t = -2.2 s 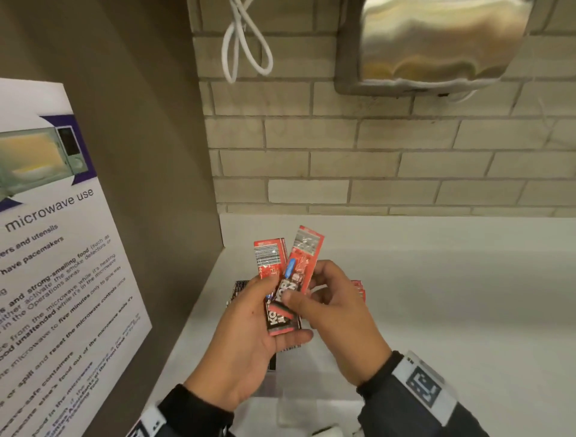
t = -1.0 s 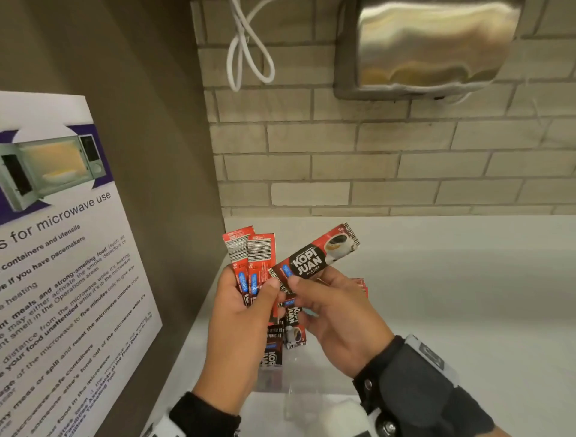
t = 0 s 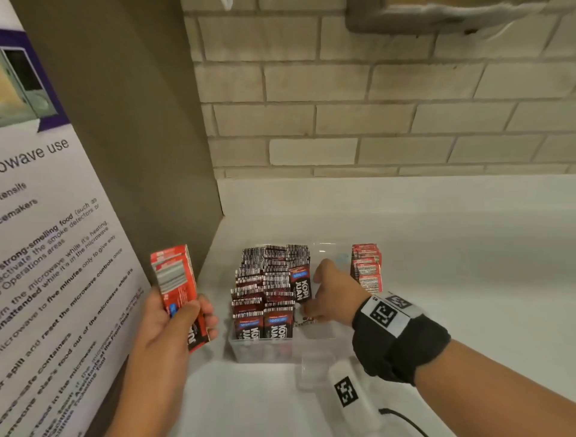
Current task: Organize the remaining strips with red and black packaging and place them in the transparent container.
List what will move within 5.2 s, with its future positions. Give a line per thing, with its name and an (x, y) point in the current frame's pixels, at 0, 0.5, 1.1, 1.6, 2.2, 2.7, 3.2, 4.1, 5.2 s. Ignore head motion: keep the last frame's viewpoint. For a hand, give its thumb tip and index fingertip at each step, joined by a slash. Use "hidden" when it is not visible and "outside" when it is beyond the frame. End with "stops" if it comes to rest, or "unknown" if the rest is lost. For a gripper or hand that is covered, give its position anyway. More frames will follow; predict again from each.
small bunch of red and black coffee sachets: (180, 296) (194, 339) (187, 330) (269, 281) (258, 281) (261, 215) (200, 272) (194, 331) (184, 323)
red and black coffee sachet: hidden hidden hidden (301, 278) (288, 273) (307, 254) (309, 288) (300, 282) (301, 289)
left hand: (195, 300)/(197, 285) (220, 353)/(214, 329) (208, 355)/(211, 315) (305, 311)/(290, 261) (295, 306)/(303, 264) (293, 229)/(281, 217) (225, 276)/(224, 275) (214, 329)/(214, 322) (196, 328)/(207, 310)
right hand: (300, 311)/(313, 283) (294, 297)/(304, 282) (306, 312)/(315, 273) (298, 287)/(311, 287) (290, 283)/(289, 250) (314, 271)/(325, 265) (304, 306)/(304, 300) (291, 302)/(307, 279) (288, 321)/(304, 284)

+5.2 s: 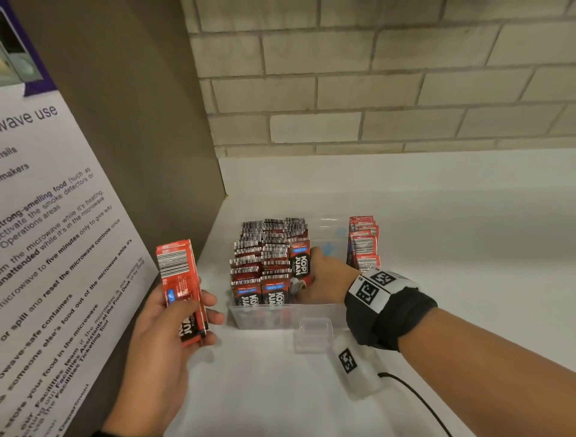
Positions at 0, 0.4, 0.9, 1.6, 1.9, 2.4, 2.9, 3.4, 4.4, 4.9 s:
small bunch of red and black coffee sachets: (182, 291) (198, 245) (183, 288) (202, 295) (206, 294) (209, 289) (211, 287) (211, 288) (210, 290) (189, 294)
red and black coffee sachet: (301, 264) (315, 271) (303, 271) (308, 269) (311, 264) (302, 256) (306, 261) (300, 258) (294, 260) (295, 264)
left hand: (195, 296)/(204, 279) (210, 259)/(219, 234) (209, 291)/(204, 279) (230, 296)/(222, 287) (231, 295)/(224, 284) (232, 296)/(224, 280) (231, 298)/(225, 281) (232, 297)/(224, 278) (232, 297)/(227, 279) (196, 302)/(203, 281)
right hand: (287, 294)/(303, 260) (310, 292)/(313, 264) (298, 282)/(302, 273) (297, 280)/(320, 246) (304, 277)/(319, 243) (295, 271)/(313, 242) (304, 276)/(302, 265) (284, 278)/(296, 260) (287, 271)/(303, 256) (299, 266)/(306, 247)

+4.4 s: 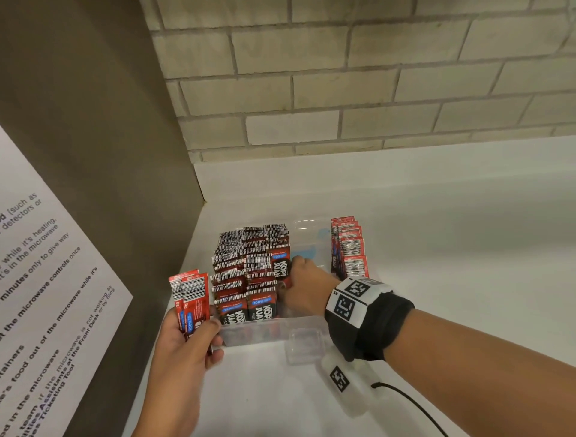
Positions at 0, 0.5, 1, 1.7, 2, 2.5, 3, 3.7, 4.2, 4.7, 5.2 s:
small bunch of red and black coffee sachets: (193, 310) (169, 318) (205, 251) (255, 258) (242, 257) (159, 215) (152, 277) (166, 264) (244, 255) (301, 269) (290, 281)
red and black coffee sachet: hidden hidden (237, 256) (273, 230) (272, 246) (293, 232) (281, 268) (287, 288) (287, 288) (287, 288) hidden
left hand: (217, 316)/(211, 297) (178, 325)/(183, 303) (253, 281)/(233, 246) (269, 269)/(283, 242) (264, 287)/(277, 262) (198, 220)/(189, 216) (181, 282)/(175, 275) (179, 280)/(181, 262) (236, 296)/(241, 290) (205, 277)/(203, 255) (227, 339)/(207, 286)
right hand: (274, 281)/(290, 263) (286, 275)/(292, 254) (244, 278)/(248, 262) (261, 256)/(272, 249) (292, 225)/(268, 188) (302, 241)/(304, 236) (286, 284)/(294, 274) (293, 289)/(301, 266) (273, 234)/(247, 178) (297, 281)/(302, 273) (294, 304)/(294, 296)

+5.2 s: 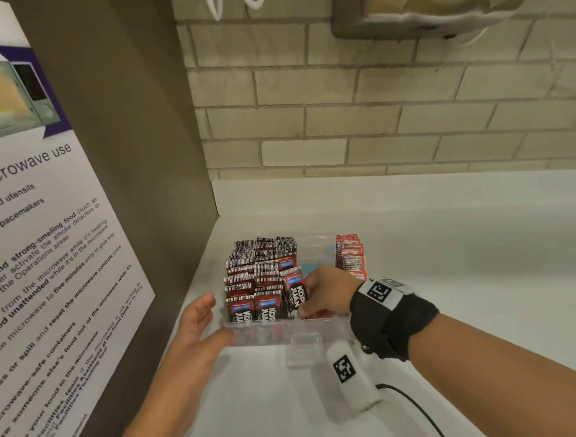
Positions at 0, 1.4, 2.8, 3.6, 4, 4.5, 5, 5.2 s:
small bunch of red and black coffee sachets: (296, 292) (287, 281) stops
large bunch of red and black coffee sachets: (351, 257) (351, 257) (351, 257) (351, 257) (372, 267) (379, 277) (388, 278) (395, 255)
left hand: (238, 338)/(221, 290) (241, 335)/(251, 298) (246, 334)/(254, 296) (317, 301)/(330, 278) (362, 292)/(347, 267) (354, 304)/(350, 287) (343, 283)/(355, 281) (342, 249)/(351, 232)
right hand: (299, 314)/(299, 306) (279, 293)/(284, 294) (283, 309)/(293, 277) (359, 271)/(354, 230) (355, 281)/(345, 216) (358, 290)/(341, 259) (357, 272)/(341, 254) (364, 247)/(352, 220)

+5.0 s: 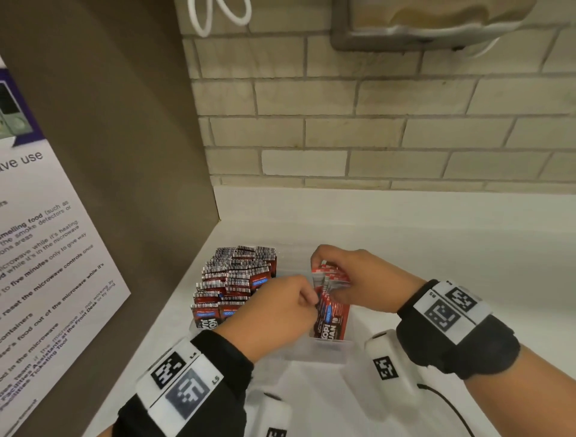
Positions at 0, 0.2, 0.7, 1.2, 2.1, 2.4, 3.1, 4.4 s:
large bunch of red and black coffee sachets: (331, 304) (329, 280) (244, 301) (209, 287) (197, 300) (159, 278) (200, 262) (115, 311)
red and black coffee sachet: hidden hidden hidden (252, 280) (253, 311) (264, 237) (267, 249) (262, 296)
left hand: (310, 301)/(321, 300) (301, 267)/(309, 251) (283, 326)/(286, 279) (254, 288)/(251, 256) (246, 308)/(250, 283) (211, 272)/(212, 248) (244, 259)/(237, 242) (168, 298)/(151, 283)
right hand: (329, 291)/(311, 271) (330, 266)/(319, 237) (259, 275)/(246, 220) (256, 314)/(260, 289) (259, 270)/(257, 213) (287, 244)/(293, 226) (263, 267)/(262, 261) (273, 303)/(274, 292)

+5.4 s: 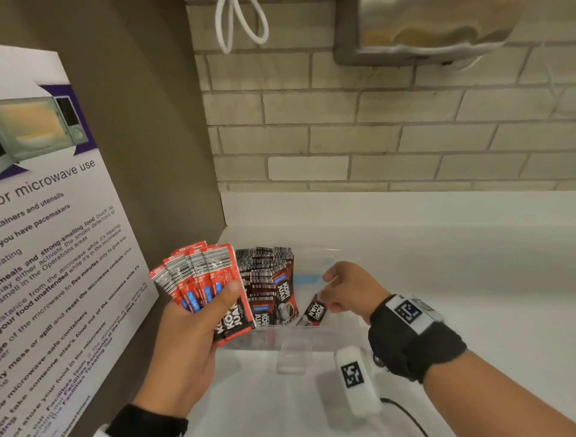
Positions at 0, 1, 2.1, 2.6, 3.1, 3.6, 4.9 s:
large bunch of red and black coffee sachets: (205, 290) (194, 320) (198, 323) (198, 322) (188, 321) (177, 319) (247, 290)
red and black coffee sachet: (314, 312) (294, 298) (284, 293) (282, 293) (283, 293) (282, 302) hidden
left hand: (238, 288)/(232, 260) (221, 311)/(211, 299) (226, 317)/(215, 305) (226, 317)/(212, 304) unknown
right hand: (318, 296)/(322, 282) (295, 298)/(296, 285) (272, 306)/(288, 282) (269, 306)/(289, 279) (277, 318)/(293, 279) (296, 311)/(302, 270) (291, 267)/(280, 242)

